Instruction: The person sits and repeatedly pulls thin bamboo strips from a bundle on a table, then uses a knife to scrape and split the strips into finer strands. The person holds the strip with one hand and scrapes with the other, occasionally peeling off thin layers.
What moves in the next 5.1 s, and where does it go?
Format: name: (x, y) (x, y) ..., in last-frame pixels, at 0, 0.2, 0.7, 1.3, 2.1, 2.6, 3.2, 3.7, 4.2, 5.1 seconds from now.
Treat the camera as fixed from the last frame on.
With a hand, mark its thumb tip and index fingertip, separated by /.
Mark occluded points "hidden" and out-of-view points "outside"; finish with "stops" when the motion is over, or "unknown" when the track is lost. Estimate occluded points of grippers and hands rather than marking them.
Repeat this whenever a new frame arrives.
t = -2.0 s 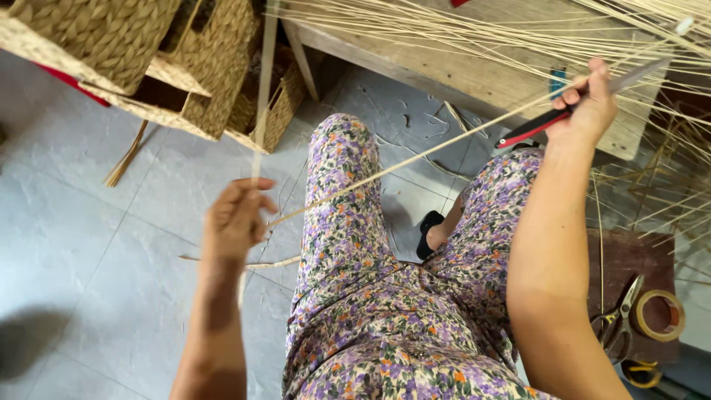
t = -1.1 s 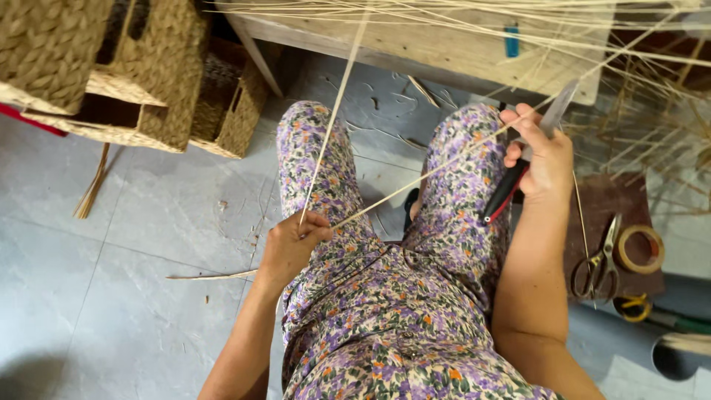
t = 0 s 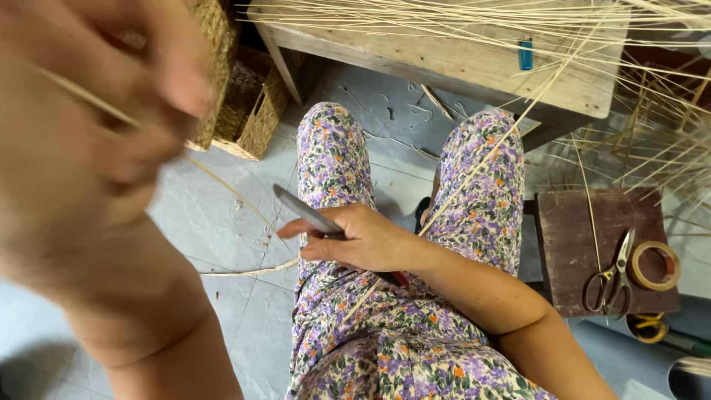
knife with black and red handle: (333, 231) (325, 228) (426, 158) (418, 176) (419, 184) (436, 193) (426, 211) (423, 212) (422, 211) (415, 208)
thin bamboo strip: (139, 124) (82, 123) (234, 158) (327, 210) (327, 175) (377, 151) (388, 147) (391, 146) (391, 143) (384, 137)
left hand: outside outside outside (298, 191)/(311, 187) (368, 131)/(372, 114) (389, 150)/(393, 128) (391, 150)/(393, 134) (389, 150)/(393, 133) (389, 147)/(393, 130) (384, 143)/(385, 130)
right hand: (306, 255)/(284, 232) (294, 248)/(282, 230) (437, 112)/(409, 103) (386, 171)/(378, 170) (426, 164)/(404, 162) (438, 166)/(431, 117) (440, 165)/(414, 133) (431, 163)/(409, 133) (430, 163)/(409, 130) (423, 157)/(397, 128)

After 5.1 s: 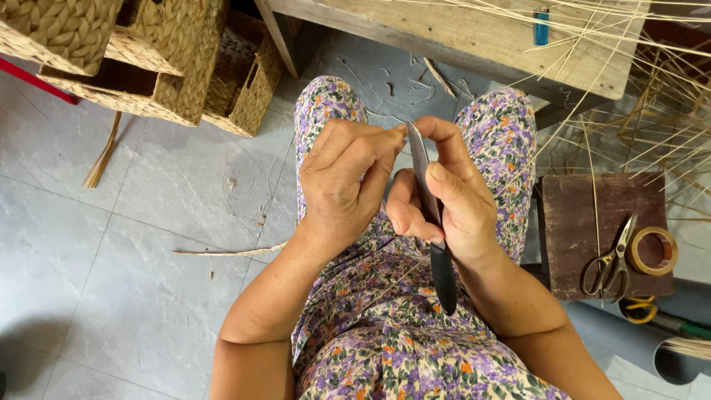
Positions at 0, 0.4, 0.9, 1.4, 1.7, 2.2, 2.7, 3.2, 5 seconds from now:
knife with black and red handle: (431, 217) (423, 215) (418, 233) (429, 226) (433, 229) (428, 218) (421, 221) (424, 220) (412, 201)
thin bamboo strip: (398, 139) (388, 134) (351, 192) (362, 227) (366, 204) (343, 196) (329, 208) (340, 177) (365, 103)
left hand: (397, 145)/(400, 132) (390, 146)/(387, 133) (352, 149)/(351, 150) (364, 148)/(360, 148) (362, 154)/(363, 154) (381, 151)/(379, 144) (385, 150)/(382, 140) (387, 148)/(383, 141) (387, 81)/(380, 75)
right hand: (441, 163)/(412, 129) (424, 154)/(399, 125) (397, 163)/(373, 135) (419, 161)/(395, 136) (417, 163)/(392, 136) (423, 164)/(391, 132) (420, 173)/(396, 132) (423, 168)/(399, 136) (382, 129)/(356, 116)

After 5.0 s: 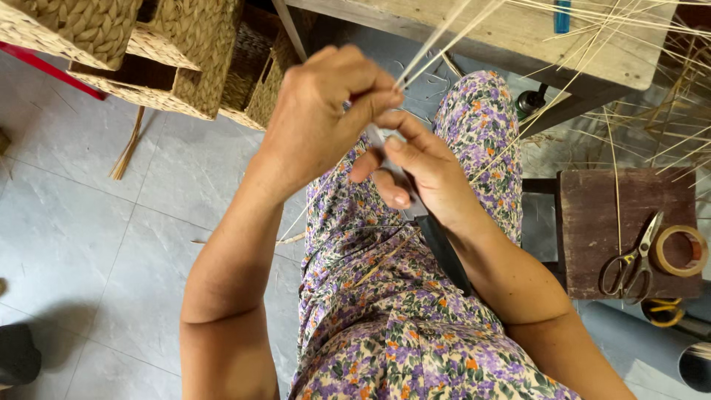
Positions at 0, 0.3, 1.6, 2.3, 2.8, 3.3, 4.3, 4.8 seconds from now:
knife with black and red handle: (420, 213) (396, 223) (407, 211) (405, 206) (393, 224) (406, 209) (595, 78) (602, 45)
thin bamboo strip: (372, 117) (349, 92) (381, 88) (380, 69) hidden hidden (374, 49) outside
left hand: (395, 94)/(389, 88) outside/(341, 1) (386, 88)/(382, 81) (373, 94)/(368, 90) unknown
right hand: (390, 140)/(364, 125) (353, 165)/(332, 158) (369, 148)/(353, 143) (371, 146)/(356, 142) (348, 176)/(332, 172) (378, 150)/(355, 137) outside/(612, 7) outside

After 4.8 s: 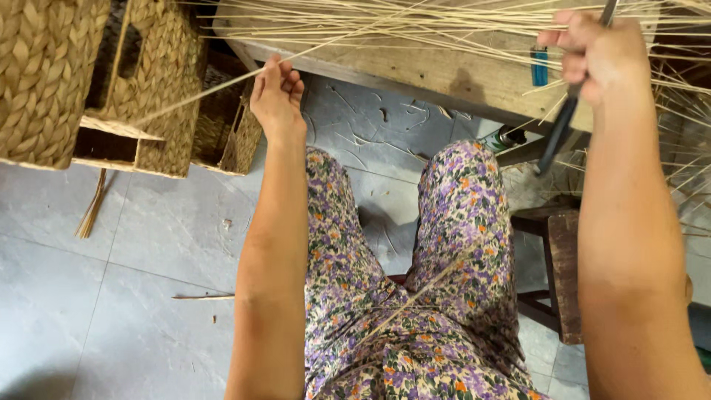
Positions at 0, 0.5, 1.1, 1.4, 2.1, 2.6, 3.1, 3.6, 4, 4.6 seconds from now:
knife with black and red handle: (575, 87) (631, 275) (554, 227) (544, 195) (542, 182) hidden hidden hidden (572, 207) (473, 245)
thin bamboo strip: (328, 43) (343, 30) hidden hidden hidden hidden hidden hidden hidden hidden
thin bamboo strip: (472, 250) (472, 250) (558, 179) (540, 155) (255, 231) (190, 248) (172, 241) (197, 226) (248, 209) (285, 228)
left hand: (268, 60)/(276, 55) (287, 21)/(298, 22) (320, 37)/(327, 48) (426, 195)/(437, 183) (352, 185)/(365, 169) (240, 229)/(246, 216) (243, 221)/(246, 211) (241, 212)/(241, 195) (257, 203)/(263, 190) (295, 209)/(302, 200)
right hand: (577, 16)/(563, 18) (627, 192)/(625, 184) (546, 179)/(532, 187) (536, 144)/(524, 153) (552, 100)/(543, 100) (445, 188)/(443, 191) (446, 201)/(443, 204) (449, 202)/(445, 204) (580, 169)/(571, 170) (459, 241)/(441, 221)

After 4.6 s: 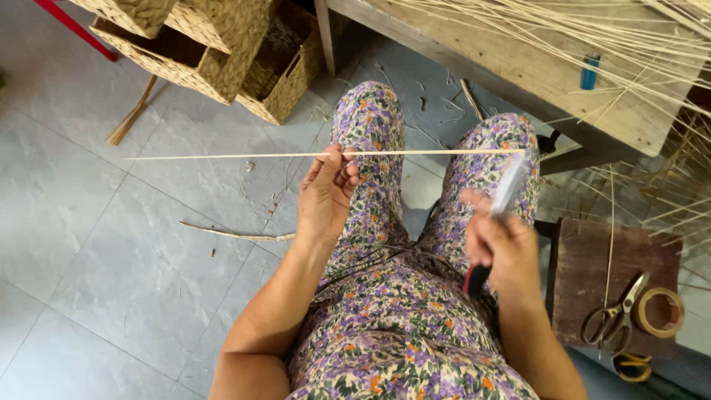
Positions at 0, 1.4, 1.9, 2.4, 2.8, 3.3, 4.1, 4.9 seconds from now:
knife with black and red handle: (494, 226) (494, 172) (475, 223) (462, 231) (463, 233) (463, 233) (461, 233) (459, 228)
thin bamboo strip: (328, 153) (308, 226) (343, 225) (350, 229) stops
left hand: (331, 156)/(338, 150) (435, 170)/(441, 153) (429, 182)/(441, 166) (433, 191)/(443, 183) (434, 194)/(443, 184) (435, 195)/(443, 185) (430, 197)/(446, 186) (429, 193)/(445, 181)
right hand: (482, 217)/(467, 198) (518, 165)/(461, 143) (496, 220)/(480, 165) (484, 225)/(463, 178) (486, 230)/(467, 181) (485, 232)/(465, 181) (483, 232)/(465, 188) (480, 225)/(460, 186)

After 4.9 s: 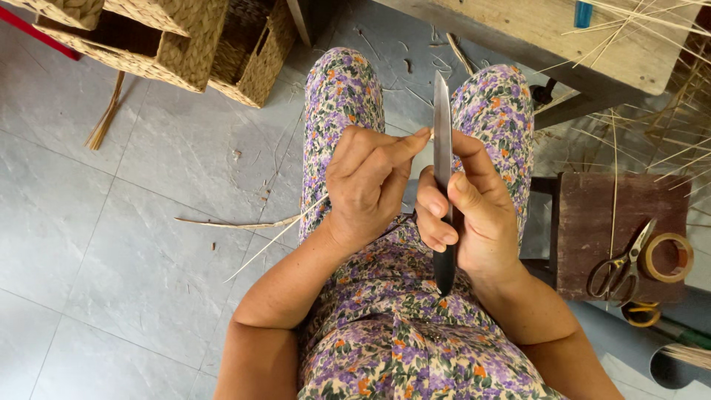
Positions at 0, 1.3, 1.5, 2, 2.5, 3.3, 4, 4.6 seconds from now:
knife with black and red handle: (443, 184) (440, 175) (424, 181) (427, 199) (397, 189) (389, 185) (382, 186) (413, 178)
thin bamboo strip: (328, 198) (339, 178) (342, 174) (364, 168) (396, 118) (389, 111) (383, 106) (420, 92)
left hand: (409, 149)/(422, 133) (394, 156)/(398, 145) (398, 154)/(403, 143) (435, 135)/(431, 120) (461, 40)/(427, 29) unknown
right hand: (466, 179)/(442, 138) (456, 152)/(440, 130) (443, 155)/(422, 136) (431, 152)/(406, 157) (391, 152)/(375, 143) (386, 149)/(371, 144) (379, 149)/(364, 145) (409, 132)/(397, 125)

